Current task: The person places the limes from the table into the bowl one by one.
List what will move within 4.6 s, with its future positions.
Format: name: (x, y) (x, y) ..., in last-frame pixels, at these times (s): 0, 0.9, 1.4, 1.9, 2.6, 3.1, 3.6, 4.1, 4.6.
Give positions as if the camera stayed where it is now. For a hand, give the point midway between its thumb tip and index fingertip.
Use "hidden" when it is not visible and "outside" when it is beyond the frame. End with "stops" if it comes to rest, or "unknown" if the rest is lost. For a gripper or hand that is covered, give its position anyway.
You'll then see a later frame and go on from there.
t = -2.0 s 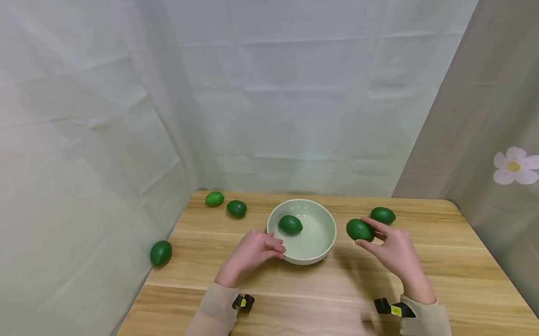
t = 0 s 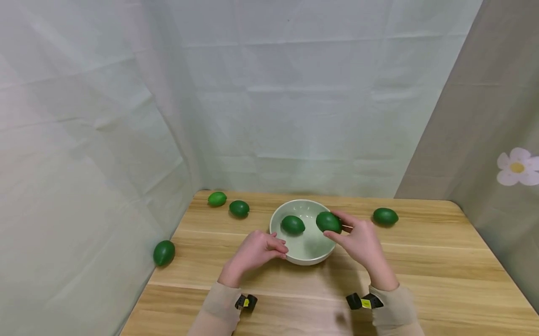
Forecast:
dark green lime: (328, 222) (317, 220) (316, 220) (314, 217) (310, 215) stops
right hand: (318, 223) (307, 220) (304, 218) (300, 215) (298, 212) (297, 213) stops

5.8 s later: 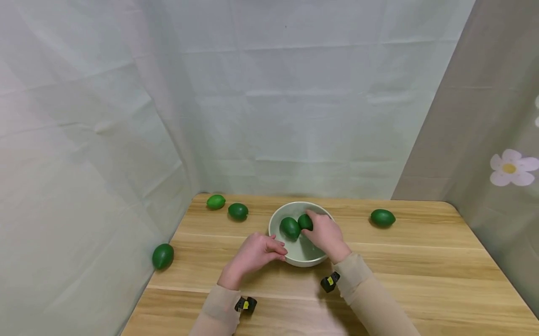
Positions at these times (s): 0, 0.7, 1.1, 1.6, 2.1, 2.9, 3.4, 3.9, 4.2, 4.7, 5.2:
right hand: (295, 222) (297, 219) (299, 218) (299, 219) (301, 219) (337, 219) (356, 216) (361, 221) (372, 219) (370, 217) (365, 215)

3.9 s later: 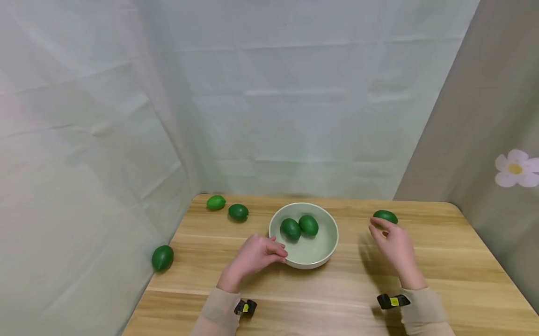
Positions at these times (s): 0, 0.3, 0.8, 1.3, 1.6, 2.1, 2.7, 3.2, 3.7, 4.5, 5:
right hand: (363, 222) (374, 220) (372, 218) stops

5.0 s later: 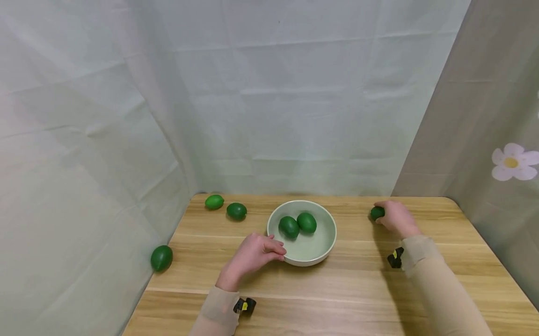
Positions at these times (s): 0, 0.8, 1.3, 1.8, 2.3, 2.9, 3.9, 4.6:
dark green lime: (379, 213) (381, 212) (369, 210) (356, 208) (349, 206) (342, 205) (320, 224) (318, 233)
right hand: (367, 212) (368, 211) (357, 208) (345, 206) (339, 201) (329, 202) (307, 226) (307, 237)

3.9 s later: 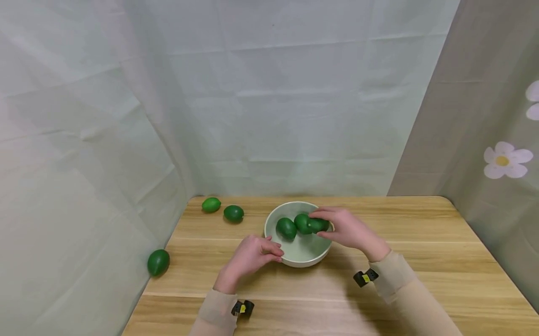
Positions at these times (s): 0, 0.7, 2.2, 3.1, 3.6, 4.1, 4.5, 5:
dark green lime: (318, 224) (315, 234) stops
right hand: (304, 227) (304, 238) (305, 237) (303, 234) (307, 232) (313, 236) (319, 237) (316, 249)

